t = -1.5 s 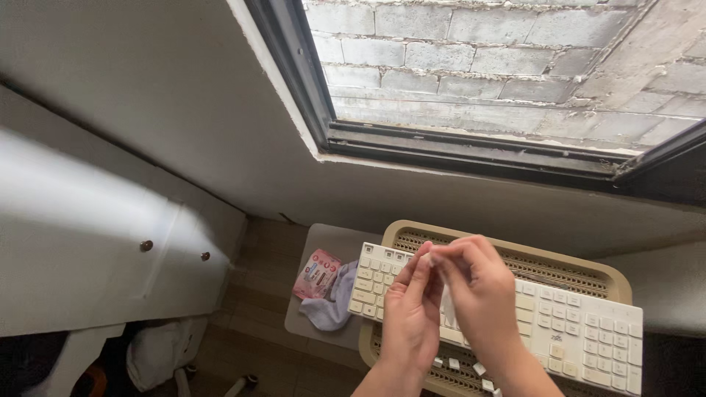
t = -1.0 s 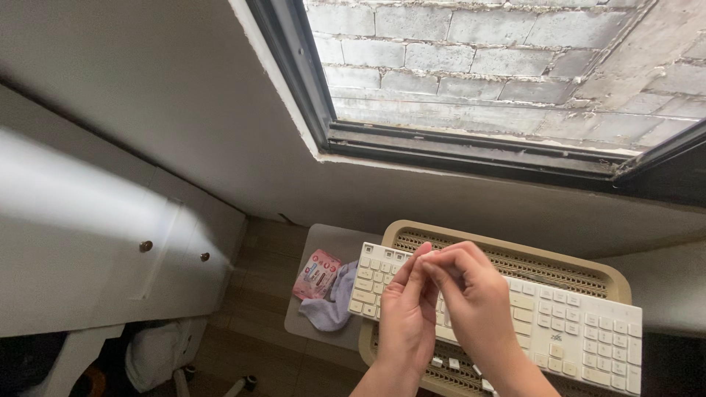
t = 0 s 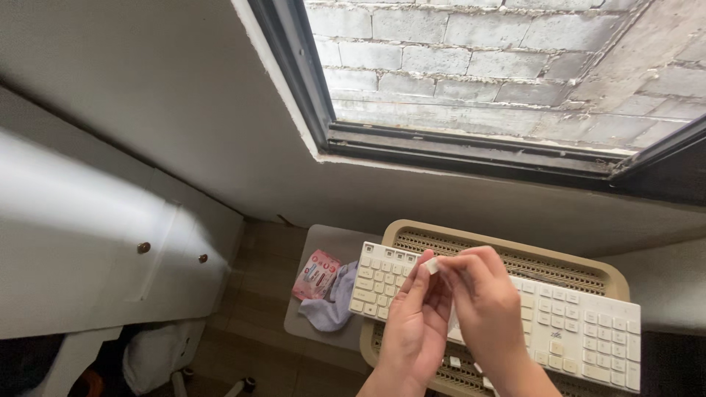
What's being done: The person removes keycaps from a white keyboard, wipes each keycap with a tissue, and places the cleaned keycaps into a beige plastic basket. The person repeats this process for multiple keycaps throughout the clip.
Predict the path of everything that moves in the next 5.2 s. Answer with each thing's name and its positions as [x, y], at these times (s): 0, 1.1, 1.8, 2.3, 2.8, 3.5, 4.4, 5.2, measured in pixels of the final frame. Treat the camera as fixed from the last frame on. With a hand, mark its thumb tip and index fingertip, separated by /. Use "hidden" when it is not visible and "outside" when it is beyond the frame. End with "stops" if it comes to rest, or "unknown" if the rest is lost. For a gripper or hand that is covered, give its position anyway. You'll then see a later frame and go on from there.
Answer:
white tissue: [453, 322] [457, 310] [457, 307] [460, 293] [464, 294] [467, 300] hidden outside
white keycap: [431, 266] [439, 265] [438, 261] [436, 254] [447, 258] [449, 267] [520, 308] [558, 336]
left hand: [421, 270]/[431, 254] [429, 268]/[438, 256] [430, 263]/[439, 253] [426, 261]/[435, 253] [447, 275]/[449, 256] [450, 280]/[445, 247] [502, 300]/[517, 295] [544, 326]/[558, 323]
right hand: [447, 274]/[446, 267] [445, 274]/[445, 269] [443, 268]/[445, 264] [445, 268]/[441, 256] [456, 267]/[450, 262] [461, 272]/[456, 268] [527, 324]/[531, 314] [611, 386]/[608, 364]

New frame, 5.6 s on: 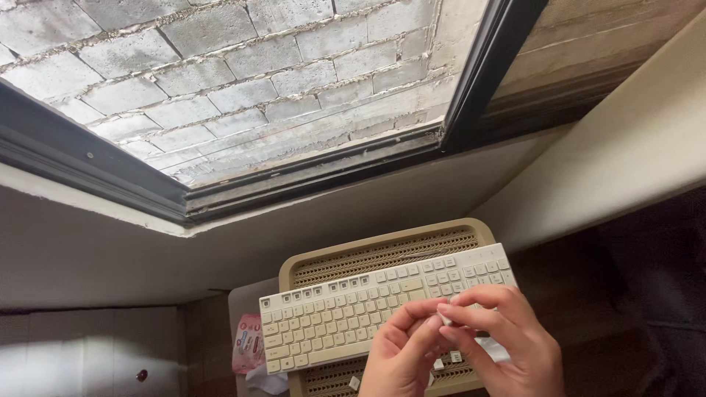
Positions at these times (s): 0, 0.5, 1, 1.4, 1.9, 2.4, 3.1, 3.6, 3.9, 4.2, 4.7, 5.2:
white tissue: [490, 348] [494, 348] [474, 343] [475, 353] [477, 347] [475, 351] [474, 355] [474, 359] [444, 325] [427, 314] [470, 345] [470, 345]
white keycap: [445, 316] [446, 320] [437, 328] [432, 339] [429, 326] hidden hidden hidden hidden hidden [436, 351] [340, 295]
left hand: [434, 320]/[443, 306] [440, 330]/[438, 318] [429, 343]/[415, 335] [419, 344]/[412, 335] [421, 337]/[421, 319] [434, 340]/[437, 321] [459, 363]/[459, 347] [463, 382]/[463, 369] [428, 335]/[430, 328] [413, 325]/[422, 322] [438, 361]/[435, 345] [337, 305]/[346, 290]
right hand: [442, 330]/[442, 306] [453, 334]/[462, 318] [446, 338]/[445, 335] [440, 357]/[445, 348] [435, 343]/[444, 338] [445, 326]/[445, 336] [473, 382]/[471, 371] [507, 358]/[503, 350] [488, 362]/[486, 349] [487, 362]/[484, 345] [493, 321]/[488, 308] [423, 252]/[425, 245]

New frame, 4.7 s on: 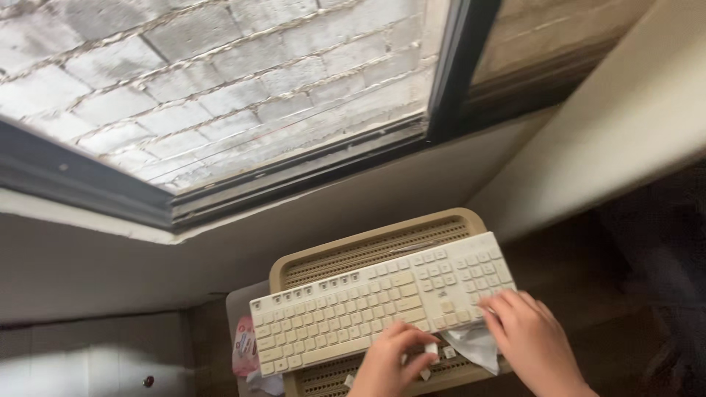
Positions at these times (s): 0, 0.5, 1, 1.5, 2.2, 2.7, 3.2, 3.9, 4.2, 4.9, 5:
white keycap: [431, 348] [333, 296] [329, 314] [313, 286] [313, 286] [317, 291] [320, 291] stops
thin metal tool: hidden hidden hidden [312, 295] [307, 293] [301, 296] [303, 299] [299, 300] [297, 302] [288, 311] [294, 304]
left hand: [434, 358]/[430, 342] [329, 306]/[338, 290] [322, 326]/[331, 303] [306, 296]/[319, 278] [304, 295]/[317, 275] [308, 297]/[321, 278] [311, 299]/[324, 281] stops
right hand: [488, 316]/[483, 303] [418, 248]/[420, 241] [416, 241]/[419, 242] [334, 283]/[336, 286] [334, 286]/[345, 296] [335, 293]/[346, 302] [339, 294]/[349, 301] [341, 298]/[350, 298] [341, 298]/[350, 296] [340, 302]/[346, 301] [340, 297]/[351, 295]

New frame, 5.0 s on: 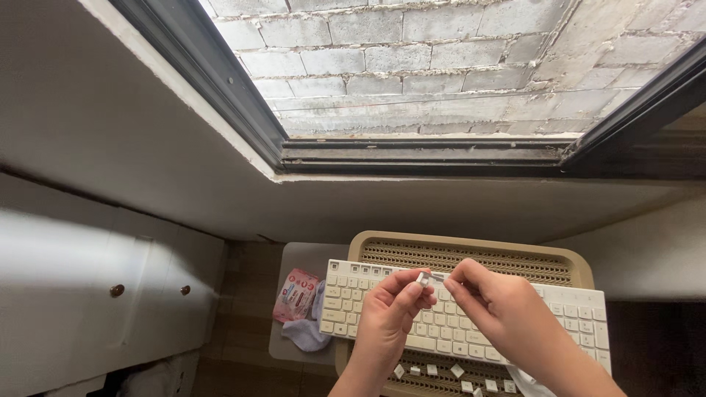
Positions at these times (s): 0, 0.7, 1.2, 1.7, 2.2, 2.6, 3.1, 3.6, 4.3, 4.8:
white tissue: [527, 384] [527, 384] [527, 384] [527, 384] [535, 385] [537, 386] [575, 373] [517, 365] [465, 341] [467, 353]
white keycap: [422, 279] [422, 280] [418, 281] [419, 283] [461, 310] [510, 339] [533, 352] hidden hidden [463, 329]
thin metal tool: [437, 278] [435, 284] [431, 285] [435, 283] [493, 381] [532, 388] [532, 388] hidden hidden hidden
left hand: [415, 283]/[427, 272] [413, 284]/[424, 275] [411, 285]/[422, 275] [411, 290]/[423, 278] [457, 314]/[468, 306] [507, 341]/[517, 332] [539, 370]/[550, 348] [512, 357]/[515, 334] [456, 328]/[463, 313] [464, 330]/[461, 323]
right hand: [447, 289]/[455, 291] [447, 293]/[450, 292] [444, 293]/[449, 294] [441, 291]/[451, 297] [494, 388]/[496, 382] [520, 391]/[545, 378] [596, 386]/[592, 389] [524, 335]/[501, 332] [483, 311]/[458, 305] [483, 334]/[469, 322]

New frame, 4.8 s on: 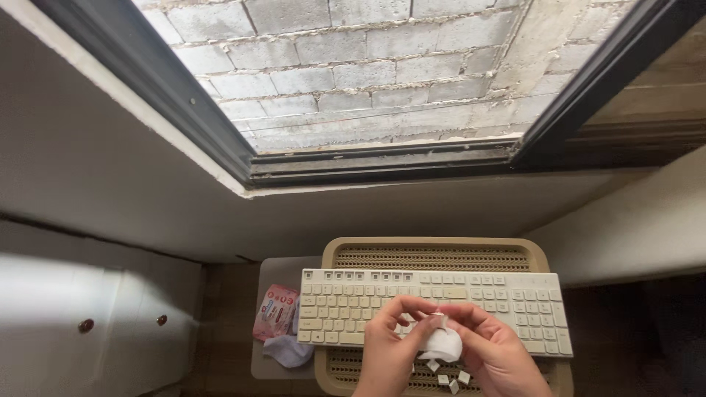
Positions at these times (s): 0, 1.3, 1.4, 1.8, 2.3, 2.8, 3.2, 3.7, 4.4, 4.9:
white tissue: [441, 343] [540, 388] [546, 391] [551, 378] [518, 291] [470, 254] [496, 259] stops
white keycap: [440, 321] hidden hidden hidden [508, 362] stops
thin metal tool: hidden hidden hidden hidden hidden [405, 305] [427, 298] [466, 290] hidden hidden
left hand: [438, 322]/[436, 315] [483, 379]/[481, 368] [473, 378]/[474, 371] [477, 375]/[475, 370] [460, 348]/[449, 340] [394, 311]/[390, 313] [422, 299]/[423, 296] [430, 289]/[429, 273] [424, 283]/[418, 276] [413, 284]/[414, 279]
right hand: [459, 324]/[446, 314] [587, 377]/[576, 366] [579, 374]/[568, 363] [591, 361]/[576, 346] [563, 265]/[553, 257] [477, 250]/[476, 237] [431, 295]/[429, 289] [459, 290]/[464, 289] [446, 281]/[448, 277] [429, 279]/[431, 278]

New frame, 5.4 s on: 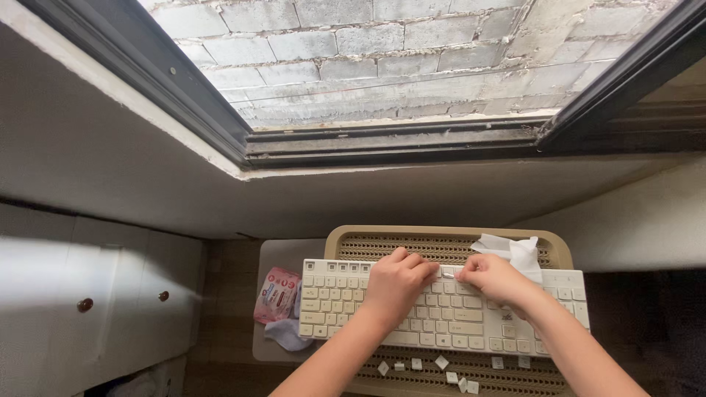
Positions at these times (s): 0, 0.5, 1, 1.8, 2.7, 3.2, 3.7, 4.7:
white tissue: [513, 251] [513, 251] [513, 251] [513, 251] [513, 251] [513, 251] [509, 248] [420, 304]
thin metal tool: [449, 276] [450, 280] [439, 271] [468, 273] [468, 270] [523, 388] [546, 385] hidden
white keycap: [441, 270] [441, 270] [441, 270] [441, 270] [439, 273] [452, 322] [465, 299] hidden
left hand: [434, 278]/[434, 269] [437, 281]/[436, 272] [430, 280]/[430, 270] [437, 277]/[441, 265] [438, 277]/[434, 269] [461, 331]/[458, 319] [468, 312]/[467, 293] [413, 326]/[403, 301]
right hand: [458, 276]/[469, 285] [459, 278]/[469, 277] [447, 273]/[459, 272] [451, 276]/[459, 274] [452, 270]/[461, 274] [518, 391]/[517, 382] [531, 266]/[542, 259] [429, 295]/[413, 287]

